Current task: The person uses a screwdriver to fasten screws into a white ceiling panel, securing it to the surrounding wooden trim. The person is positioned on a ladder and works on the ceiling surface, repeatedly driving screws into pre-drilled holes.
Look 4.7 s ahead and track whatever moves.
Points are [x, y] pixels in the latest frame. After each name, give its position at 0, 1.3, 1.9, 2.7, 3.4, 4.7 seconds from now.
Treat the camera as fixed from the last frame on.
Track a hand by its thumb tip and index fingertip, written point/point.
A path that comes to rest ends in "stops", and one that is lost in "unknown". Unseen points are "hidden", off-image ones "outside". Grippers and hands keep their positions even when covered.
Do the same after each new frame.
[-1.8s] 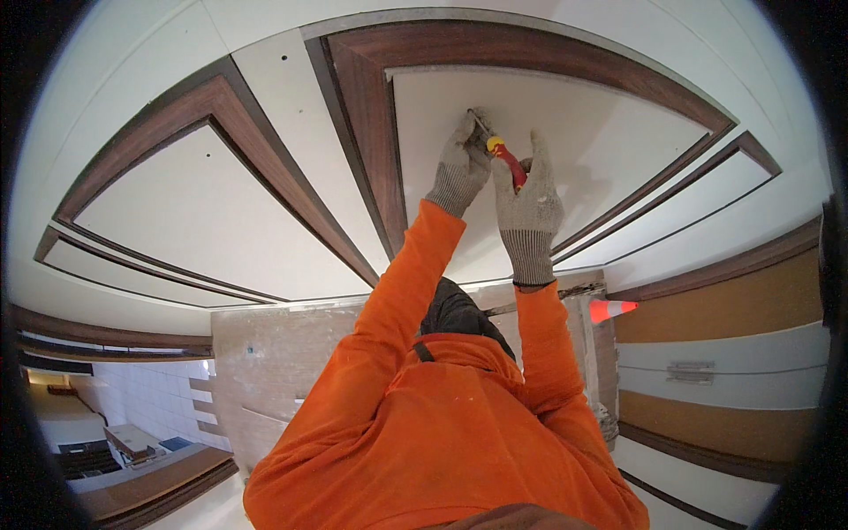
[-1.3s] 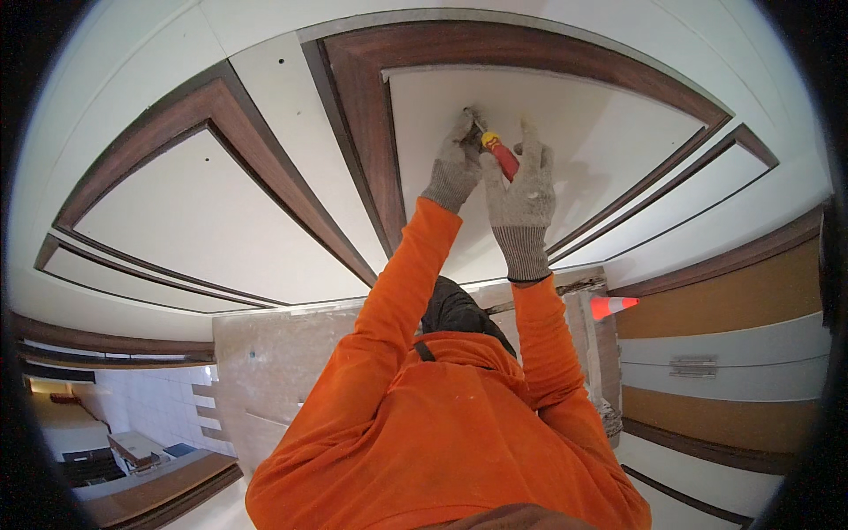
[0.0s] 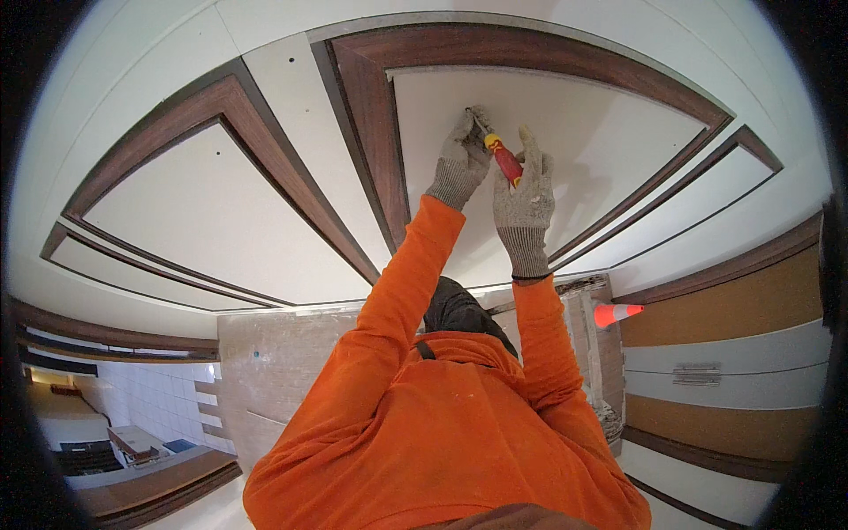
red and yellow screwdriver: [500, 151] [489, 148] [490, 148] [492, 146] [483, 150] [594, 235]
right hand: [503, 168]/[531, 132] [494, 166]/[522, 143] [495, 164]/[533, 135] [505, 163]/[546, 137] [487, 170]/[507, 144] [619, 243]/[624, 236]

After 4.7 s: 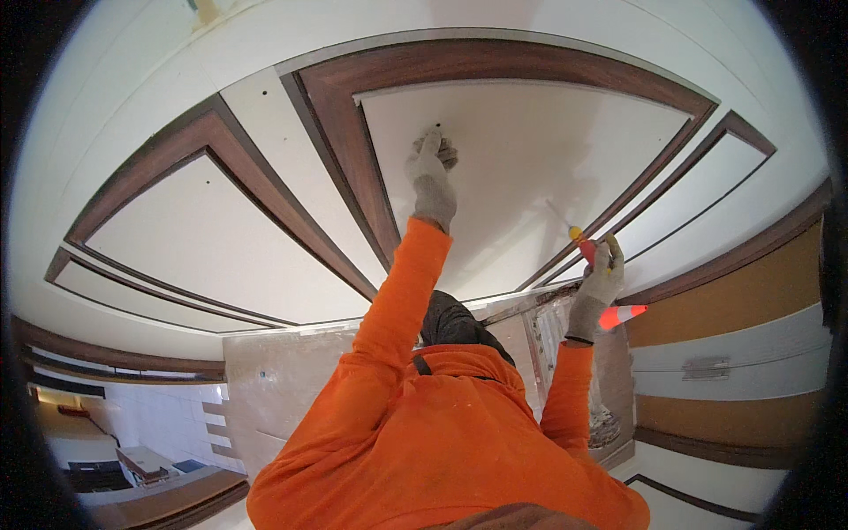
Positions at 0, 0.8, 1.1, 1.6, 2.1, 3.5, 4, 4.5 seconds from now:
red and yellow screwdriver: [579, 238] [500, 204] [476, 179] [469, 172] [470, 170] [477, 156] stops
left hand: [433, 136]/[439, 132] [440, 157]/[446, 126] [444, 142]/[436, 112] [446, 146]/[438, 115] [444, 142]/[437, 109] [445, 141]/[439, 107] [446, 145]/[440, 113] [444, 144]/[436, 113]
right hand: [604, 244]/[610, 237] [513, 213]/[495, 216] [480, 193]/[485, 191] [474, 185]/[483, 178] [473, 183]/[487, 177] [489, 170]/[511, 138] [484, 178]/[502, 143] [484, 164]/[503, 135]

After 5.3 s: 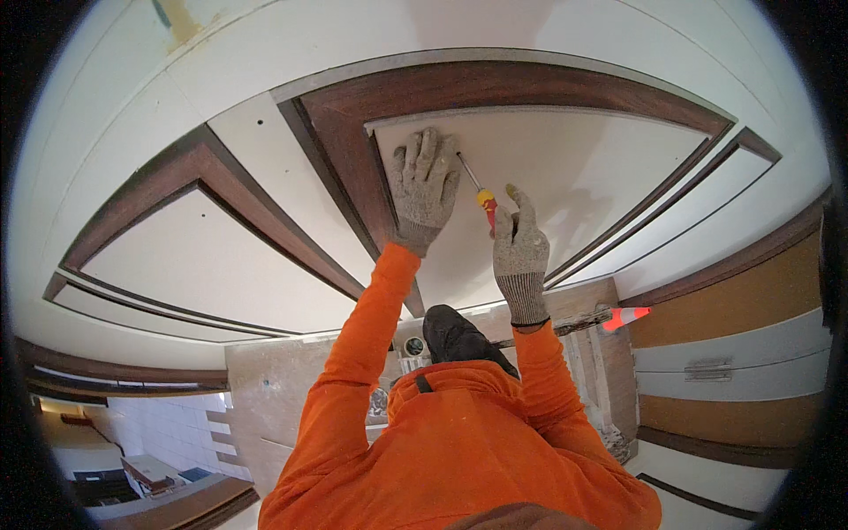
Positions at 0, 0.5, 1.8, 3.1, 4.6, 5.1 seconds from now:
red and yellow screwdriver: [486, 201] [497, 195] [497, 191] [502, 192] [583, 247] [567, 243]
left hand: [456, 172]/[451, 142] [460, 160]/[471, 158] [459, 160]/[472, 152] [454, 155]/[468, 150] [460, 143]/[468, 141] [478, 200]/[495, 200]
right hand: [498, 217]/[513, 192] [500, 210]/[520, 186] [496, 213]/[520, 173] [502, 215]/[519, 182] [581, 262]/[596, 246] [564, 263]/[576, 241]

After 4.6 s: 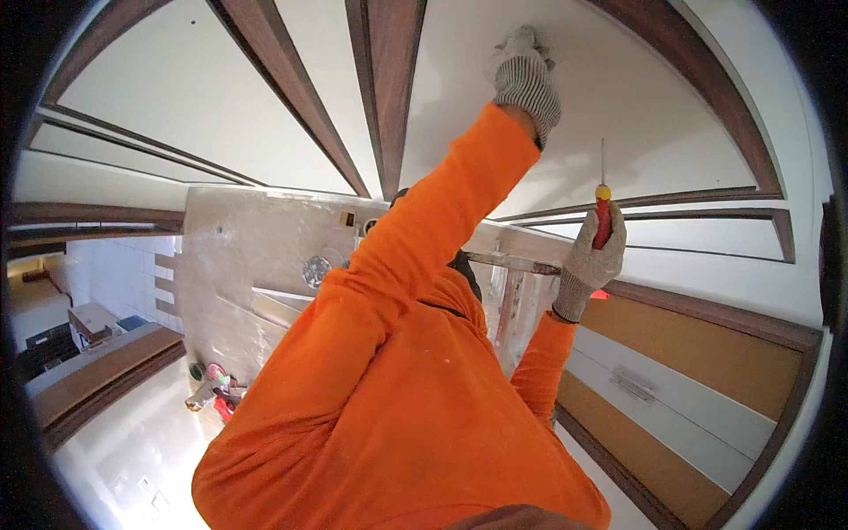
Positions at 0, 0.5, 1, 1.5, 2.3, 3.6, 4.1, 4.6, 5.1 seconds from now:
red and yellow screwdriver: [603, 200] [590, 187] hidden hidden hidden [544, 107] [545, 91] [554, 93] [539, 94]
short pencil: hidden hidden [469, 65] [502, 35] [489, 19] hidden hidden hidden hidden
left hand: [524, 30]/[533, 33] [520, 91]/[536, 102] [480, 87]/[487, 107] [489, 47]/[478, 35] [492, 30]/[485, 24] [517, 54]/[519, 14] [523, 50]/[523, 12] [524, 52]/[529, 21] [525, 52]/[535, 18]
right hand: [594, 214]/[616, 207] [579, 205]/[599, 190] [517, 105]/[518, 105] [524, 48]/[518, 51] [448, 85]/[457, 67] [533, 128]/[562, 119] [549, 114]/[570, 102] [556, 127]/[594, 111] [533, 125]/[579, 100]

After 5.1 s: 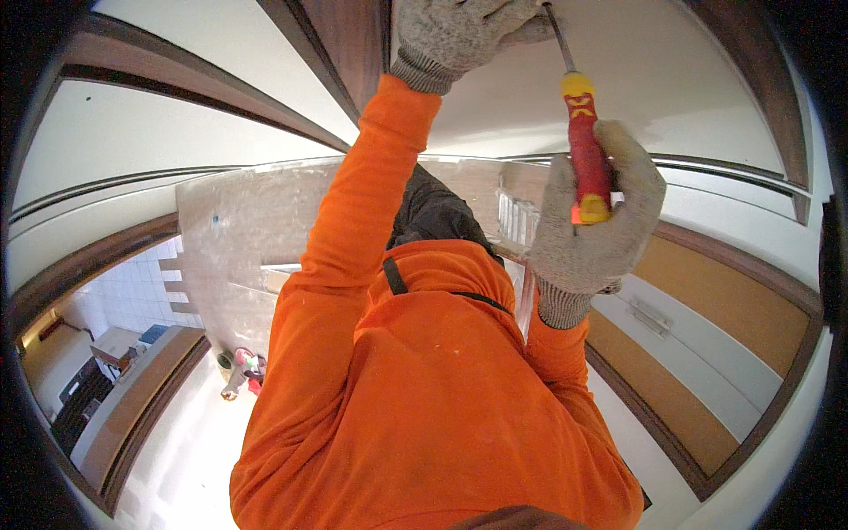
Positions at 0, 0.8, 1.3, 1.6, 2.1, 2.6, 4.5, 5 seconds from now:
red and yellow screwdriver: [579, 106] [593, 105] [609, 97] [611, 105] [558, 142] [466, 230] [501, 256] [601, 92]
left hand: [543, 21]/outside [546, 23]/outside [545, 19]/outside [537, 21]/outside [516, 87]/[516, 53] [389, 182]/[431, 179] [494, 242]/[493, 219] [518, 33]/outside
right hand: [569, 152]/[638, 123] [583, 139]/[608, 108] [600, 131]/[619, 98] [603, 135]/[625, 103] [570, 167]/[556, 137] [479, 252]/[469, 214] [516, 258]/[504, 238] [596, 105]/[588, 84]

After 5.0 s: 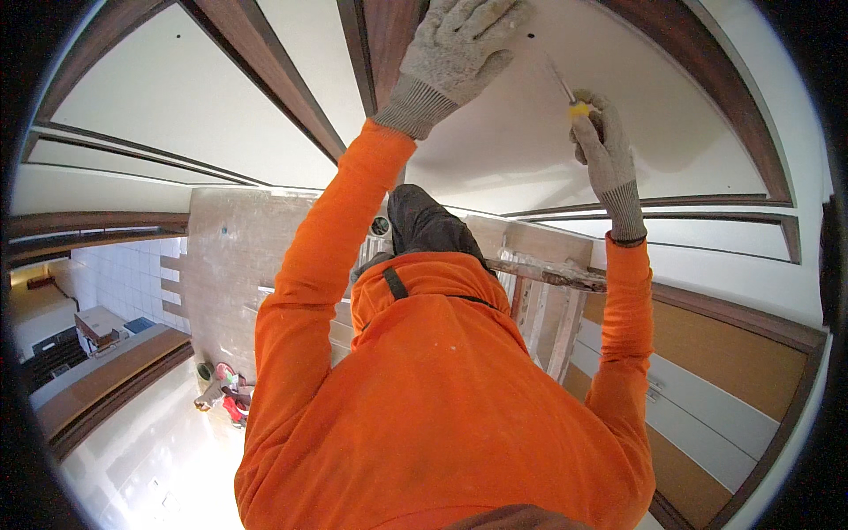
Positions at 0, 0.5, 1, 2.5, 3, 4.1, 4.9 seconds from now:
red and yellow screwdriver: [580, 111] [563, 100] [563, 100] hidden hidden hidden hidden
short pencil: hidden hidden hidden [549, 48] [554, 54] [558, 63] [551, 58]
left hand: [512, 56]/[527, 3] [519, 54]/[537, 6] [520, 56]/[540, 8] [516, 53]/[539, 4] [519, 59]/[542, 11] [520, 68]/[546, 20] [513, 56]/[539, 9]
right hand: [575, 120]/[571, 107] [574, 96]/[556, 95] [573, 93]/[557, 91] [548, 65]/[556, 57] [557, 75]/[564, 60] [566, 86]/[574, 72] [556, 74]/[562, 56]

